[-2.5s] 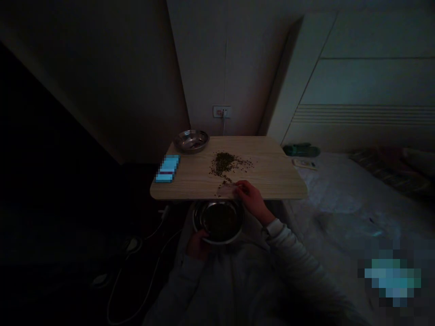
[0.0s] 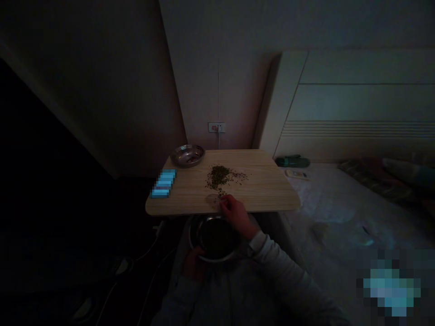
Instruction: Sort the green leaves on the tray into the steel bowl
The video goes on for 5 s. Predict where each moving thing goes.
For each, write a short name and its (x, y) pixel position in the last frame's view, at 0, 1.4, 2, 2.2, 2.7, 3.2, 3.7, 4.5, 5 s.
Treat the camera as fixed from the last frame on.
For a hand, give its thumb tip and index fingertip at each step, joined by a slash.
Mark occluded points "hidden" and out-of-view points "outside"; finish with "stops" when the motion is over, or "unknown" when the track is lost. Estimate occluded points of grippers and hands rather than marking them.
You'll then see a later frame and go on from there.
clear plastic scraper: (213, 201) (231, 190) (234, 189) (230, 188) (232, 188) (226, 191) (215, 192) (212, 199) (210, 206)
left hand: (207, 250)/(205, 241) (207, 251)/(206, 240) (208, 249)/(207, 240) (209, 249)/(209, 238) (209, 244)/(210, 233) (211, 241)/(212, 233) (207, 240)/(208, 230) (205, 238)/(204, 232) (204, 238)/(204, 231)
right hand: (221, 204)/(218, 200) (239, 191)/(236, 188) (241, 189)/(238, 187) (237, 190)/(234, 188) (240, 189)/(236, 188) (234, 191)/(230, 190) (223, 190)/(220, 188) (220, 196)/(217, 193) (218, 201)/(215, 200)

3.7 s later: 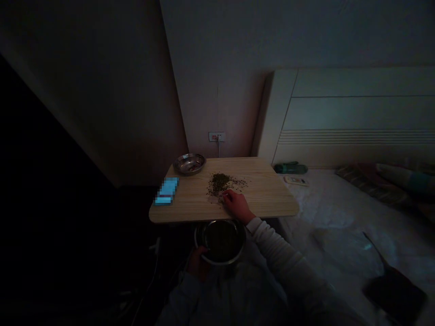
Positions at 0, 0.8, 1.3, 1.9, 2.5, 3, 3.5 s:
clear plastic scraper: (216, 199) (213, 206) (212, 213) (243, 202) (243, 201) (240, 203) (236, 207)
right hand: (224, 197)/(222, 195) (222, 203)/(218, 200) (220, 208)/(217, 207) (253, 200)/(250, 200) (252, 200)/(248, 199) (249, 201)/(246, 201) (245, 206)/(241, 205)

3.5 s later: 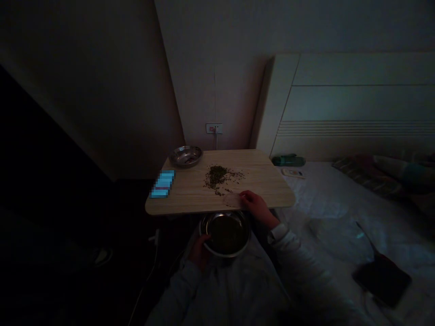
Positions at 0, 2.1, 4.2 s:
clear plastic scraper: (232, 199) (221, 192) (207, 204)
right hand: (241, 198)/(238, 197) (228, 190)/(224, 189) (212, 199)/(209, 199)

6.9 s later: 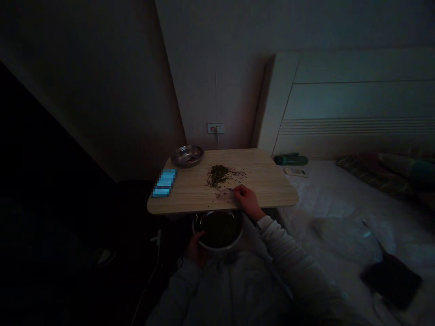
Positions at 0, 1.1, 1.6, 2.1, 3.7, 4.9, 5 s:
clear plastic scraper: (226, 194) (226, 194) (224, 195) (224, 194) (219, 196) (226, 184) (231, 182)
right hand: (235, 193)/(233, 193) (234, 192)/(232, 192) (233, 193)/(230, 193) (232, 194)/(231, 195) (227, 195)/(225, 195) (233, 182)/(230, 183) (238, 179)/(236, 180)

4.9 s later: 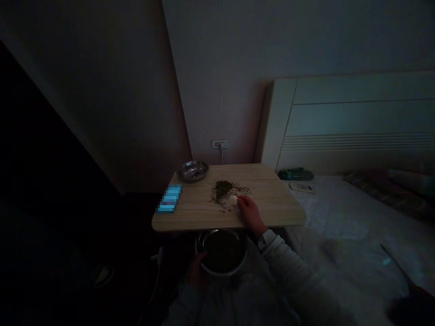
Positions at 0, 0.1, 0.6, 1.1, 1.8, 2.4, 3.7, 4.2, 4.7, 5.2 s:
right hand: (238, 199)/(235, 199) (243, 195)/(240, 196) (243, 196)/(241, 197) (238, 200)/(236, 201) (237, 202)/(236, 204) (237, 203)/(235, 204) (242, 204)/(241, 206) (242, 203)/(241, 204) (240, 204)/(238, 205) (239, 204)/(237, 205)

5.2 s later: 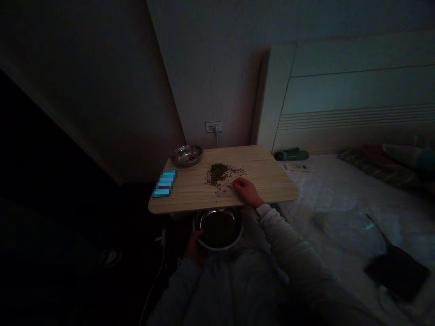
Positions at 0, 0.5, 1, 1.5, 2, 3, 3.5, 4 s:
clear plastic scraper: (225, 189) (224, 190) (223, 192) (222, 198) (228, 188) (223, 187) stops
right hand: (233, 185)/(231, 186) (233, 186)/(231, 187) (232, 189)/(230, 190) (229, 196)/(228, 197) (234, 185)/(233, 187) (231, 184)/(231, 186) stops

